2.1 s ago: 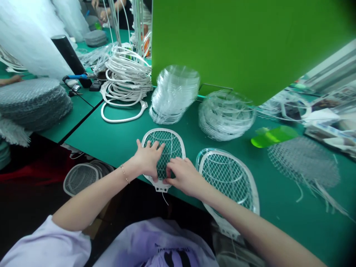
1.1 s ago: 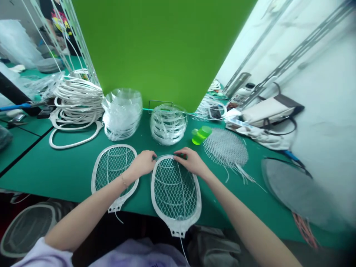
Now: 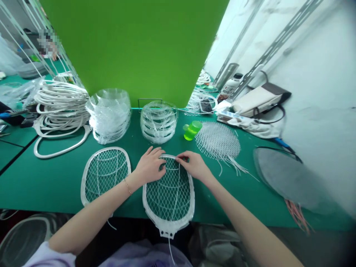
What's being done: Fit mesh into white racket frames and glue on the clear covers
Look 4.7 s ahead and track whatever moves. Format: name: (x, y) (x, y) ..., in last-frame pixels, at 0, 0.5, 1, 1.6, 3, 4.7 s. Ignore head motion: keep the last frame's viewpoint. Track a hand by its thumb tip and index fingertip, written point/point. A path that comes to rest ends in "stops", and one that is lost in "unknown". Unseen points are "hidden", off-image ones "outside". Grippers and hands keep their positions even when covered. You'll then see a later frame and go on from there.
white racket frame with mesh: (169, 191) (169, 191) (169, 191) (169, 191) (168, 188) (161, 184)
left hand: (165, 166)/(167, 165) (167, 170)/(168, 167) (167, 171)/(168, 167) (168, 172)/(168, 167) (162, 221)/(173, 178) (145, 215)/(158, 200)
right hand: (176, 158)/(175, 160) (173, 156)/(171, 158) (173, 157)/(171, 157) (170, 157)/(171, 157) (167, 234)/(168, 229) (306, 180)/(330, 195)

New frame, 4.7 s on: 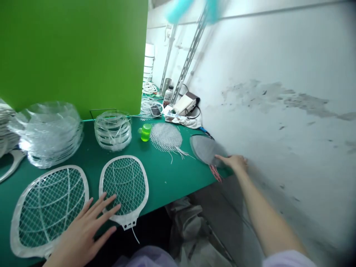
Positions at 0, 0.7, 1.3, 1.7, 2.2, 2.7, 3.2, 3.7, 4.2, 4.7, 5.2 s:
fine gray mesh sheet with red wire: (205, 149) (169, 167) (125, 188) (123, 189) (123, 188) (124, 186) stops
left hand: (110, 225)/(120, 204) (105, 225)/(100, 194) (107, 225)/(89, 192) (108, 225)/(103, 194) (109, 227)/(108, 196) (109, 225)/(111, 202) (115, 227)/(129, 202) (115, 228)/(130, 203) (123, 219)/(130, 195) (124, 219)/(131, 194) (126, 219)/(131, 192)
right hand: (215, 151)/(225, 156) (229, 139)/(227, 148) (133, 183)/(138, 182) (132, 184)/(138, 181) (132, 184)/(138, 183) (141, 178)/(144, 174) (138, 209)/(137, 209) (131, 229)/(130, 231) (127, 241)/(122, 243) (126, 246)/(122, 244) (134, 234)/(125, 232)

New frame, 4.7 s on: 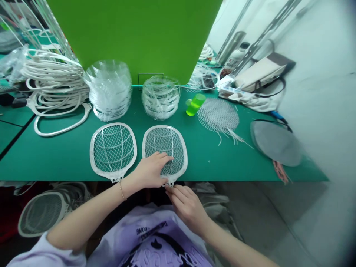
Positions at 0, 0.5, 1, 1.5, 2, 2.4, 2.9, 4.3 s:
left hand: (167, 178)/(175, 161) (169, 179)/(175, 159) (168, 179)/(175, 158) (167, 180)/(175, 160) (120, 181)/(135, 158) (120, 185)/(129, 172) (118, 183)/(126, 181) (118, 177)/(121, 168)
right hand: (169, 199)/(165, 196) (174, 193)/(169, 188) (172, 196)/(167, 195) (174, 198)/(168, 197) (168, 213)/(158, 205) (126, 190)/(127, 189) (118, 188)/(122, 197) (124, 193)/(123, 195)

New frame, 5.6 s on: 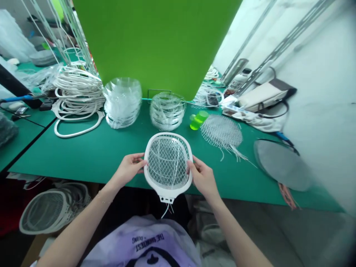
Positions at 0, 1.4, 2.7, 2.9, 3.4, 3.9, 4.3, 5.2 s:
white racket frame with mesh: (168, 163) (168, 162) (169, 161) (169, 162) (169, 161) (158, 157) (158, 160) (160, 161)
left hand: (151, 161)/(149, 158) (169, 170)/(166, 153) (175, 152)/(171, 135) (174, 154)/(172, 138) (171, 166)/(170, 150) (164, 165)/(164, 149) (166, 166)/(157, 146) (165, 153)/(156, 134)
right hand: (188, 160)/(188, 155) (172, 159)/(180, 141) (173, 145)/(168, 136) (172, 145)/(168, 136) (170, 163)/(177, 147) (166, 156)/(171, 140) (166, 150)/(172, 135) (159, 148)/(162, 136)

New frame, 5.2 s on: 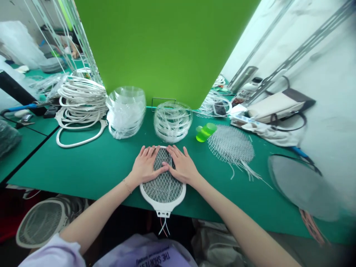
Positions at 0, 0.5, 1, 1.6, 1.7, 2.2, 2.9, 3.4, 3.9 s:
green glue bottle: (206, 132) (206, 132) (204, 132) (193, 192) (193, 186) (188, 153) (166, 138) (143, 140) (135, 169)
left hand: (169, 169)/(160, 146) (170, 172)/(166, 148) (175, 174)/(173, 153) (175, 174)/(174, 153) (175, 174)/(173, 153) (180, 185)/(177, 164) (182, 205)/(190, 188) (183, 205)/(186, 189) (182, 203)/(188, 185)
right hand: (163, 162)/(166, 148) (173, 155)/(172, 141) (203, 128)/(209, 128) (186, 184)/(191, 182) (189, 178)/(194, 176) (183, 148)/(188, 144) (159, 136)/(163, 131) (137, 140)/(141, 135) (128, 172)/(129, 164)

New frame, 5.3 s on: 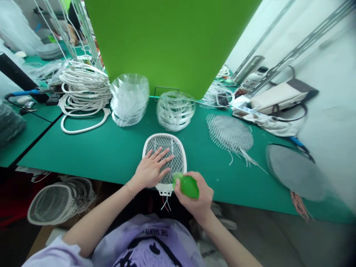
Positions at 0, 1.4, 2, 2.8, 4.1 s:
green glue bottle: (186, 185) (211, 140) stops
left hand: (171, 169)/(175, 156) (180, 181)/(183, 162) (180, 175)/(180, 159) (181, 178)/(181, 161) (164, 149)/(160, 132)
right hand: (183, 177)/(189, 174) (184, 158)/(182, 156) (183, 157)/(180, 145) (170, 144)/(167, 133) (167, 143)/(163, 135)

